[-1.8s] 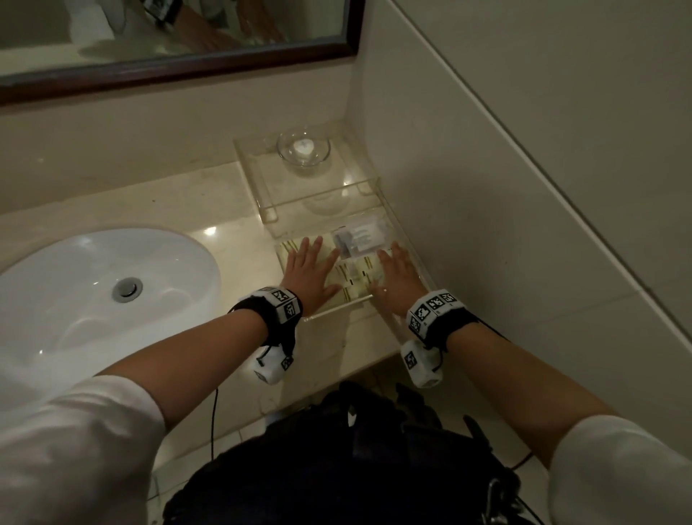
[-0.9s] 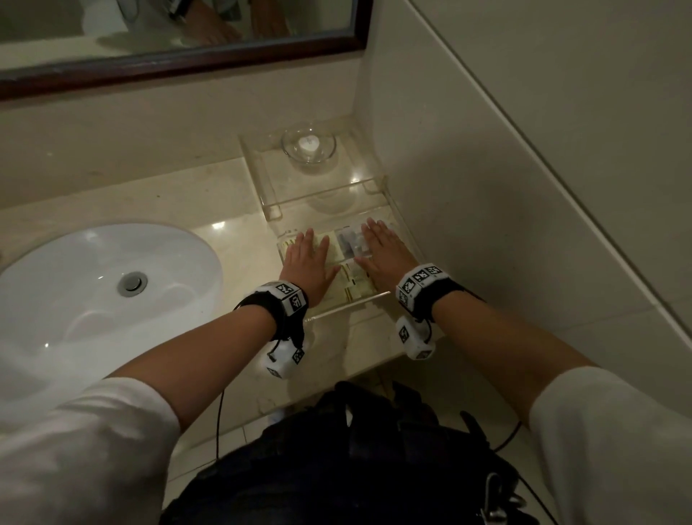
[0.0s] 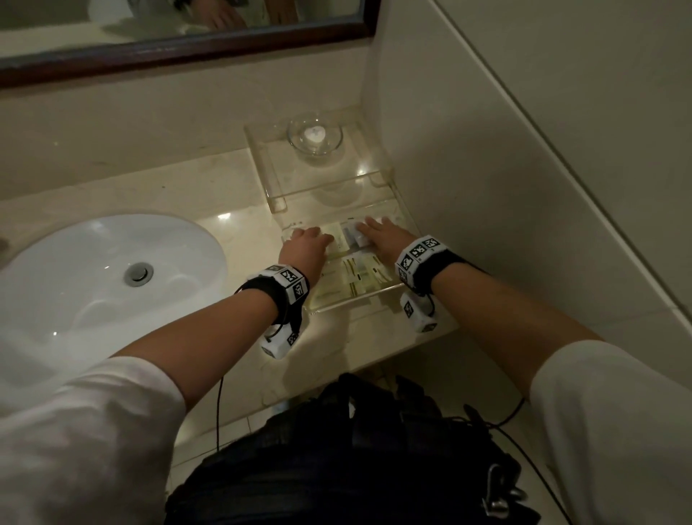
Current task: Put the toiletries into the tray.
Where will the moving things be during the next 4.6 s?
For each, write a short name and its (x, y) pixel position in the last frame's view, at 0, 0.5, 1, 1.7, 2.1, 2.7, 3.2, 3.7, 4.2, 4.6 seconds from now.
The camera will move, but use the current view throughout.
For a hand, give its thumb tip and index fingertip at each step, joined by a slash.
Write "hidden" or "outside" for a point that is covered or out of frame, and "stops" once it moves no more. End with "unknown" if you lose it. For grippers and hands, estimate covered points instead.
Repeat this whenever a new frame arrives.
left hand: (321, 251)/(330, 234) (334, 261)/(341, 241) (329, 294)/(349, 268) (316, 297)/(339, 273) (299, 273)/(299, 257) (296, 275)/(286, 267) (318, 261)/(323, 239) (353, 243)/(370, 220) (358, 247)/(373, 225) (322, 235)/(332, 218)
right hand: (376, 245)/(358, 221) (388, 257)/(378, 239) (399, 274)/(390, 248) (399, 274)/(395, 246) (415, 272)/(408, 261) (395, 278)/(382, 259) (397, 268)/(390, 250) (390, 247)/(386, 223) (386, 243)/(381, 224) (412, 247)/(406, 241)

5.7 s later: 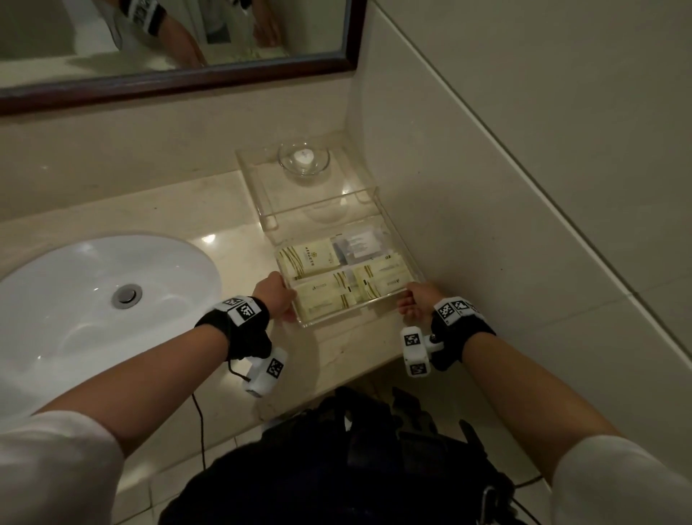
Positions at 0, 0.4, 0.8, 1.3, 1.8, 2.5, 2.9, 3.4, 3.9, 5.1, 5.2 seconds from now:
clear acrylic drawer tray with toiletry packets: (343, 268) (341, 265) (340, 264) (340, 259) (333, 237) (328, 221) (323, 211) (321, 204) (314, 193) (309, 179) (308, 178)
left hand: (290, 294)/(291, 291) (287, 289)/(281, 289) (289, 278)/(283, 283) (291, 295)/(289, 291) (284, 265)/(284, 271) (276, 242)/(277, 247) (275, 229)/(275, 240) (285, 239)/(286, 247) (277, 229)/(277, 231) unknown
right hand: (407, 288)/(402, 299) (404, 290)/(398, 297) (411, 295)/(397, 295) (410, 287)/(395, 287) (400, 261)/(388, 264) (391, 246)/(376, 250) (383, 235)/(369, 232) (346, 201)/(354, 233) (338, 191)/(342, 227) (348, 205)/(338, 211) (348, 205)/(338, 212)

